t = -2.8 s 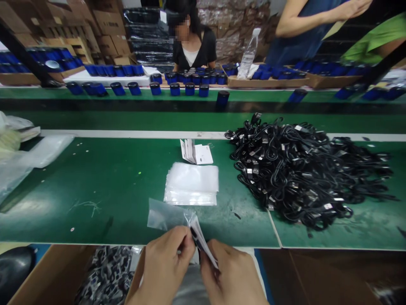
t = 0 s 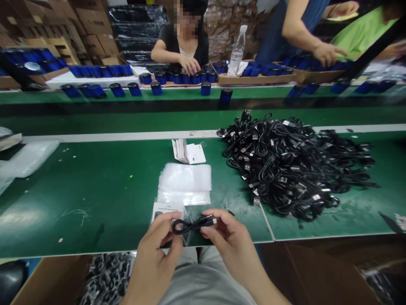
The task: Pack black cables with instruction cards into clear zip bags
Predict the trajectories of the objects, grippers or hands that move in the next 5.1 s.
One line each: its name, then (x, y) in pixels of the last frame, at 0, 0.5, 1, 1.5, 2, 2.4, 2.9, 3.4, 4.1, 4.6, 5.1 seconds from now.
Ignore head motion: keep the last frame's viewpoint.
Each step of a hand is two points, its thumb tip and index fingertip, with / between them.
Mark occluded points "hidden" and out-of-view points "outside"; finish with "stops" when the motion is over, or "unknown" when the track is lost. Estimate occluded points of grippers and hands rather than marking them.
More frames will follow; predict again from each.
clear zip bag: (169, 219) (172, 222) (185, 241) (185, 243) (192, 243) (190, 247) (129, 278) hidden hidden hidden hidden
printed instruction card: (165, 216) (169, 220) (183, 242) (185, 250) (192, 247) (189, 250) (130, 278) hidden hidden hidden hidden
coiled black cable: (193, 225) (191, 235) (187, 242) (183, 250) (191, 246) (189, 251) (126, 281) hidden hidden hidden hidden
clear zip bag: hidden hidden hidden hidden hidden hidden (180, 185) (181, 187) (175, 222) stops
left hand: (177, 230)/(185, 228) (179, 240)/(185, 244) (192, 256)/(191, 244) (181, 227)/(182, 227) (175, 224)/(178, 234) (183, 230)/(185, 241) (129, 258)/(124, 275) (121, 266)/(131, 245) (149, 230)/(142, 215) (181, 242)/(184, 235) (180, 236)/(182, 249)
right hand: (205, 225)/(203, 217) (207, 240)/(197, 243) (197, 240)/(196, 246) (199, 229)/(199, 241) (201, 225)/(200, 236) (194, 230)/(192, 243) (181, 203)/(179, 186) (190, 192)/(182, 196) (192, 228)/(193, 239) (177, 237)/(180, 246) (188, 242)/(183, 251)

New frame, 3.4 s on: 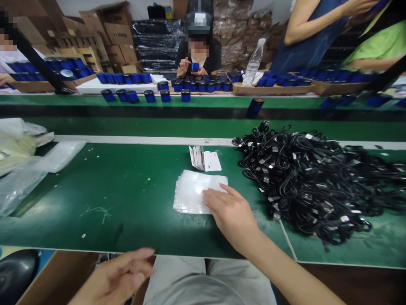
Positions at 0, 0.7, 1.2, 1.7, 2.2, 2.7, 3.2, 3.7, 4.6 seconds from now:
clear zip bag: (199, 194) (193, 229) (190, 229) (190, 228) (186, 232) (190, 229) (186, 228) (188, 220) (203, 232)
printed instruction card: hidden hidden hidden hidden hidden (205, 157) (230, 196) (209, 261) (218, 264)
left hand: (139, 268)/(147, 248) (170, 234)/(163, 218) (200, 250)/(202, 244) (198, 244)/(199, 258) (193, 246)/(193, 261) (194, 242)/(193, 257) (194, 233)/(193, 246) (190, 225)/(188, 239) (206, 254)/(208, 262)
right hand: (208, 200)/(200, 203) (211, 237)/(212, 249) (197, 245)/(198, 255) (206, 252)/(201, 260) (218, 242)/(213, 251) (199, 144)/(199, 150) (225, 177)/(232, 195) (207, 270)/(218, 226) (228, 277)/(225, 289)

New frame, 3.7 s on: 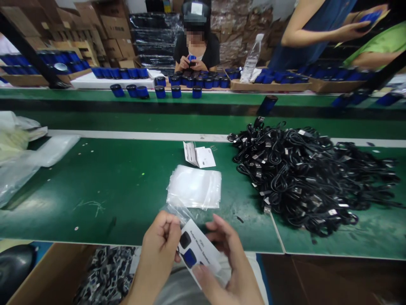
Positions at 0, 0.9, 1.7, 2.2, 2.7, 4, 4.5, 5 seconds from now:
clear zip bag: (180, 213) (194, 225) (184, 228) (184, 222) (181, 223) (178, 220) (184, 227) (182, 229)
printed instruction card: (198, 252) (209, 255) (184, 227) (179, 219) (176, 218) (175, 217) (182, 227) (180, 227)
coiled black cable: hidden hidden hidden hidden (264, 178) (200, 237) (201, 244) (188, 233)
left hand: (182, 218)/(179, 231) (196, 246)/(198, 253) (191, 257)/(199, 269) (193, 234)/(195, 246) (192, 230)/(193, 243) (190, 237)/(194, 246) (187, 250)/(194, 262) (187, 252)/(197, 266)
right hand: (196, 259)/(208, 219) (218, 267)/(214, 278) (198, 238)/(194, 233) (294, 170)/(276, 172) (264, 169)/(264, 171) (207, 235)/(200, 248) (212, 255)/(191, 252) (199, 240)/(197, 246)

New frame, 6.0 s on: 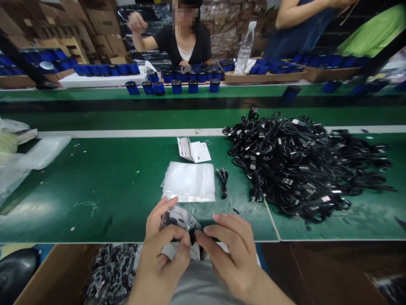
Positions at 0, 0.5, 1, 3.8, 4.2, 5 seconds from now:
clear zip bag: (179, 221) (181, 235) (183, 231) hidden hidden hidden
printed instruction card: (176, 219) (179, 237) (182, 234) hidden hidden hidden
coiled black cable: (182, 225) (178, 232) (183, 233) hidden hidden hidden
left hand: (180, 235)/(187, 249) (189, 242)/(184, 216) (186, 226)/(185, 220) unknown
right hand: (209, 240)/(197, 239) (196, 232)/(192, 241) (201, 226)/(196, 237) (181, 233)/(193, 242) (179, 234)/(177, 246) (189, 235)/(182, 239)

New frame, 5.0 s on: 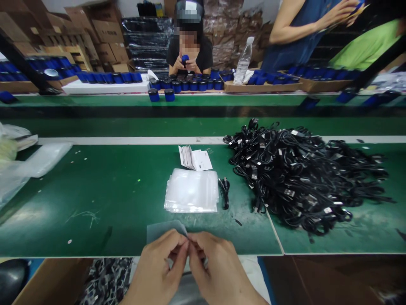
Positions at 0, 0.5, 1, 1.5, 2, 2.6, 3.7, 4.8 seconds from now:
coiled black cable: (225, 192) (225, 192) (225, 192) (225, 192) (225, 192) (225, 192) (225, 192) (208, 236)
clear zip bag: (166, 232) (171, 230) (168, 230) (167, 225) (171, 224) (184, 227) (179, 239) (179, 219)
printed instruction card: hidden (198, 159) (203, 164) (186, 272) (207, 255) (215, 262) (176, 238) (177, 217)
left hand: (185, 243)/(184, 263) (177, 243)/(177, 257) (179, 234)/(178, 248) (175, 229)/(173, 243) (179, 233)/(180, 244) (197, 252)/(201, 262) (188, 270)/(198, 281) (187, 238)/(191, 243)
right hand: (192, 248)/(185, 253) (189, 160)/(198, 156) (213, 166)/(214, 176) (198, 257)/(196, 266) (202, 263)/(204, 280) (220, 272)/(217, 288) (194, 243)/(198, 257) (211, 241)/(207, 247)

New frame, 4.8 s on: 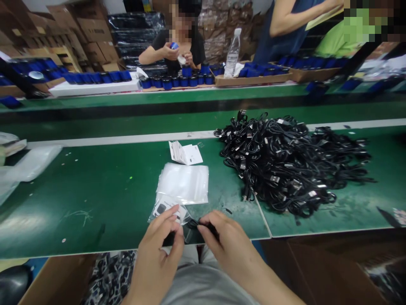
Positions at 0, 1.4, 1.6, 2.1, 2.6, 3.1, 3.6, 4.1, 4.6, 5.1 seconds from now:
coiled black cable: (198, 225) (194, 238) (184, 235) (180, 229) (175, 248) (179, 246) (181, 247) (183, 259) (187, 244) (183, 238)
clear zip bag: (170, 212) (169, 218) (168, 217) (174, 223) (180, 248) (180, 244) (183, 246) (186, 254) (186, 242) (184, 235)
printed instruction card: (168, 210) (167, 216) (166, 215) (172, 221) (179, 246) (178, 244) (182, 246) (184, 259) (186, 245) (184, 240)
left hand: (178, 229)/(182, 233) (176, 237)/(180, 247) (177, 237)/(179, 246) (186, 250)/(192, 262) (187, 260)/(183, 231) (192, 256)/(185, 251) (196, 260)/(183, 255) (177, 236)/(170, 266) (179, 232)/(181, 242) (174, 218)/(175, 226)
right hand: (201, 230)/(197, 235) (211, 242)/(197, 233) (211, 250)/(189, 241) (193, 237)/(188, 245) (198, 247)/(189, 247) (203, 244)/(188, 233) (208, 239)/(201, 245) (204, 248)/(205, 244) (196, 228)/(200, 239) (203, 216)/(203, 227)

